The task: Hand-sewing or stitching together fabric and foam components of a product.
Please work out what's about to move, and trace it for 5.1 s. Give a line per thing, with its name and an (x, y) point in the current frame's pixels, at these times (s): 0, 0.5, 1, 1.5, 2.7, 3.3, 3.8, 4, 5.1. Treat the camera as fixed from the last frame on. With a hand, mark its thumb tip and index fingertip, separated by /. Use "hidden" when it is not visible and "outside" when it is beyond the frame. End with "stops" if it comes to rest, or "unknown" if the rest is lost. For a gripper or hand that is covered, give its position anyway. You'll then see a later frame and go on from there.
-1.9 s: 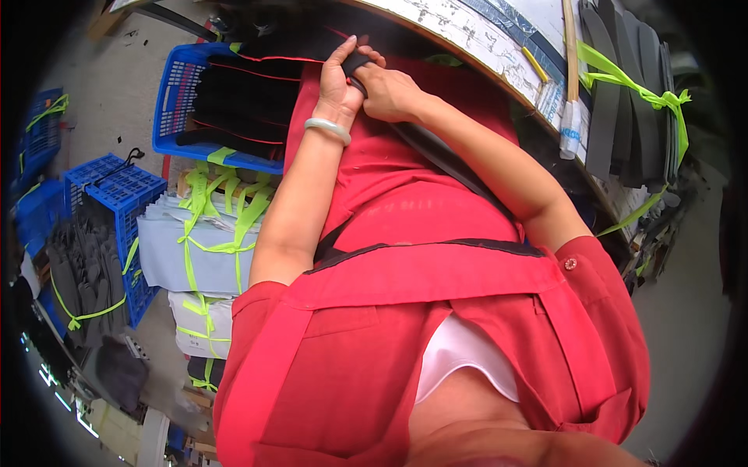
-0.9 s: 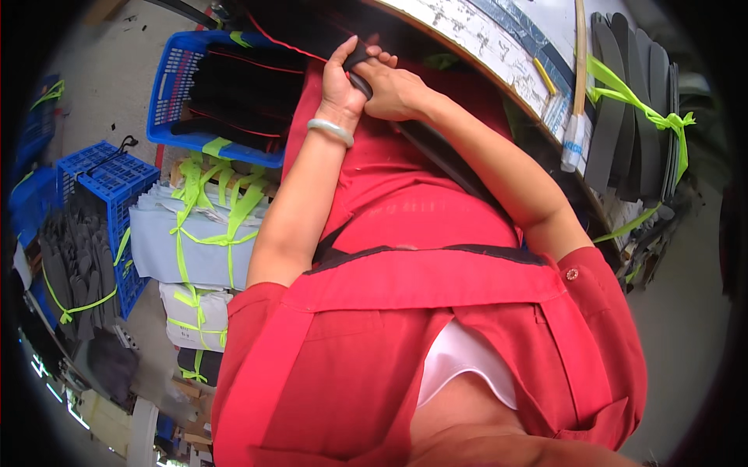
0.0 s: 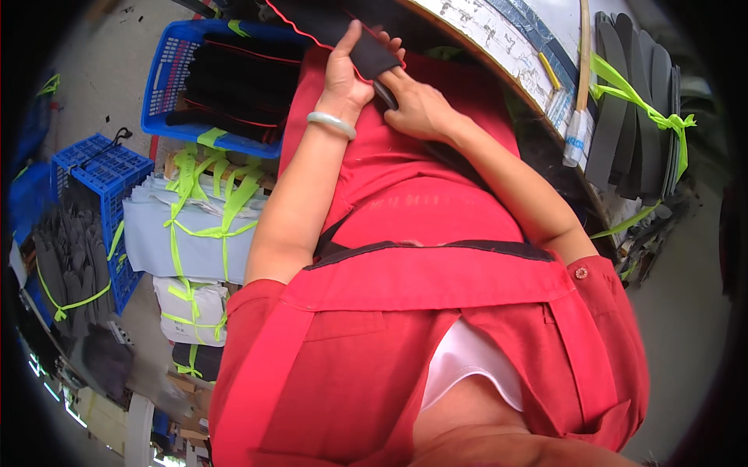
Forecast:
gray foam strip: (389, 98) (369, 83) (384, 101) (409, 122) (380, 87) (366, 76) (380, 94) (369, 77) (365, 78)
right hand: (390, 108)/(376, 77) (379, 93)/(360, 64) (390, 114)/(371, 82) (376, 91)/(366, 71) (389, 95)/(370, 71) (382, 88)/(359, 54) (384, 102)/(370, 73) (385, 91)/(361, 57) (381, 70)/(362, 59)

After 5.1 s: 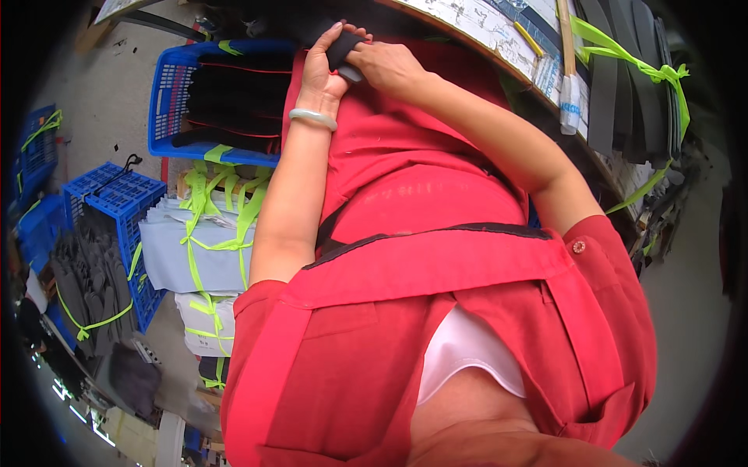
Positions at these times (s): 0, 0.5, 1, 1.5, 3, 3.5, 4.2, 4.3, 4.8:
black and red fabric strap sleeve: (309, 26) (309, 19) (251, 31) (318, 12) (262, 28) (217, 64) (258, 69) (239, 96) (247, 93)
left hand: (338, 27)/(348, 26) (343, 24)/(364, 23) (307, 49)/(311, 37) (343, 70)/(380, 71) (303, 51)/(312, 49) (309, 84)/(302, 73) (281, 88)/(289, 80) (226, 77)/(231, 68) (212, 67)/(215, 66)
right hand: (363, 63)/(344, 56) (369, 66)/(351, 54) (342, 89)/(325, 88) (301, 23)/(283, 36) (330, 99)/(324, 94) (366, 50)/(361, 67) (348, 91)/(360, 93) (346, 116)/(363, 110) (357, 120)/(367, 114)

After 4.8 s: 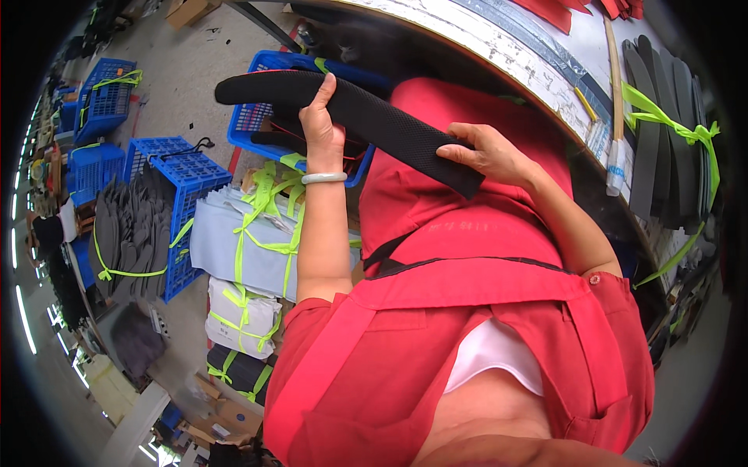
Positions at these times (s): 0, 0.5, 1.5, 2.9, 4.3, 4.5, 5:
black and red fabric strap sleeve: (351, 107) (327, 117) (407, 191) (417, 180) stops
needle tool with blue-white wrapped handle: (596, 140) (596, 140) (596, 140) hidden (518, 158) (518, 157) (521, 166)
left hand: (322, 77)/(324, 77) (260, 59)/(265, 60) (450, 132)/(446, 137) (454, 128)/(454, 115) (452, 162)/(458, 148) (451, 163)/(455, 149) (456, 157)/(459, 148)
right hand: (441, 153)/(448, 151) (426, 181)/(428, 168) (426, 76)/(426, 89) (568, 81)/(575, 80) (485, 155)/(481, 154) (487, 154)/(483, 152) (478, 146)/(472, 166)

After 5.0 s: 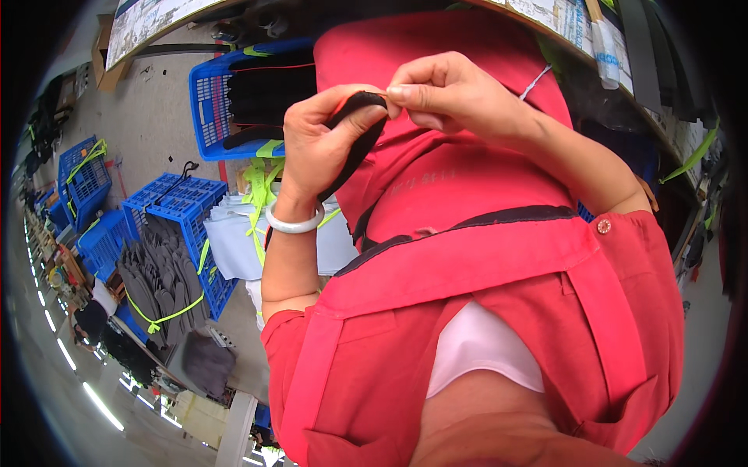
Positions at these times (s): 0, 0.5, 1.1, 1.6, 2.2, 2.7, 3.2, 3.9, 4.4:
black and red fabric strap sleeve: (348, 163) (343, 179) (343, 182) (349, 185) (344, 183) (348, 181) (351, 186) (346, 199) (356, 193)
left hand: (381, 113)/(382, 101) (367, 117)/(370, 103) (364, 119)/(369, 107) (355, 105)/(362, 94) (375, 125)/(377, 108) (383, 123)/(384, 109) (391, 122)/(395, 110) (428, 146)/(431, 134) (417, 140)/(423, 138)
right hand: (392, 95)/(400, 119) (393, 101)/(398, 113) (397, 106)/(402, 111) (384, 92)/(386, 113) (396, 106)/(400, 100) (395, 111)/(398, 109) (412, 90)/(420, 92) (430, 126)/(441, 125) (435, 110)/(448, 117)

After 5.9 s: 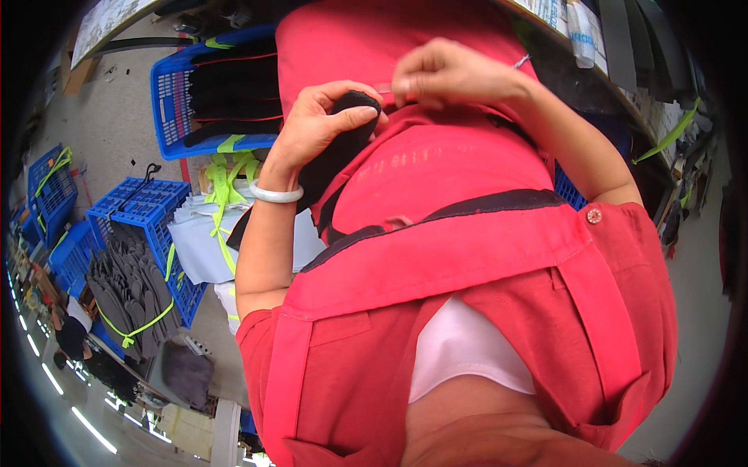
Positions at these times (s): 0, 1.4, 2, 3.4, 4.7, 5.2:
black and red fabric strap sleeve: (321, 169) (199, 44) (199, 75) (239, 78) (206, 79) (213, 79)
needle tool with blue-white wrapped handle: (450, 77) (546, 6) stops
left hand: (372, 111)/(380, 99) (238, 53)/(252, 49) (246, 71)/(257, 56) (162, 116)/(180, 92) (221, 70)/(244, 52) (243, 56)/(262, 37)
right hand: (402, 71)/(405, 83) (288, 95)/(302, 101) (299, 75)/(308, 78) (338, 45)/(342, 46) (294, 48)/(301, 51) (313, 41)/(309, 42)

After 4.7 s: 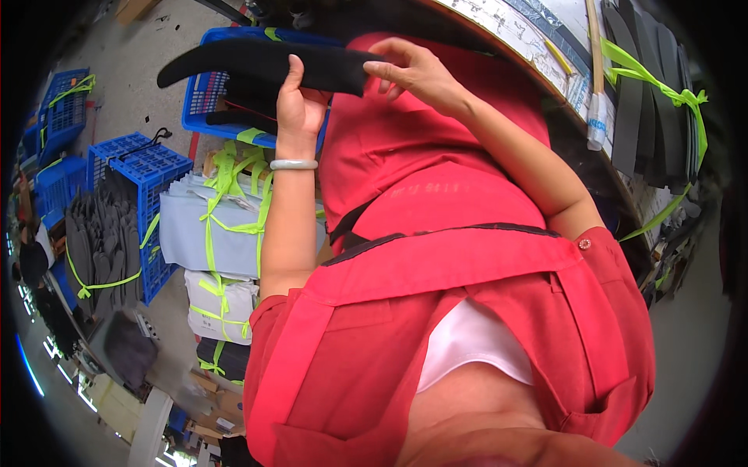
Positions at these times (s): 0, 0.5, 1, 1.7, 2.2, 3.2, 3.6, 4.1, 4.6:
black and red fabric strap sleeve: (269, 61) (273, 65) (297, 79) (289, 70) (281, 70) (274, 78) (274, 78) (274, 78) hidden
red fabric strap sleeve: hidden hidden hidden hidden hidden outside outside (455, 10) (457, 61)
left hand: (295, 57)/(319, 51) (318, 53)/(338, 45) (205, 95)/(219, 85) (352, 76)/(356, 71) (348, 95)/(352, 87) outside/(298, 464) (309, 91)/(308, 83) (432, 25)/(440, 18) outside
right hand: (372, 65)/(373, 70) (382, 66)/(376, 66) (399, 84)/(394, 84) (399, 84)/(400, 93) (353, 83)/(357, 86) outside outside (489, 66)/(493, 36) (620, 151)/(640, 149)

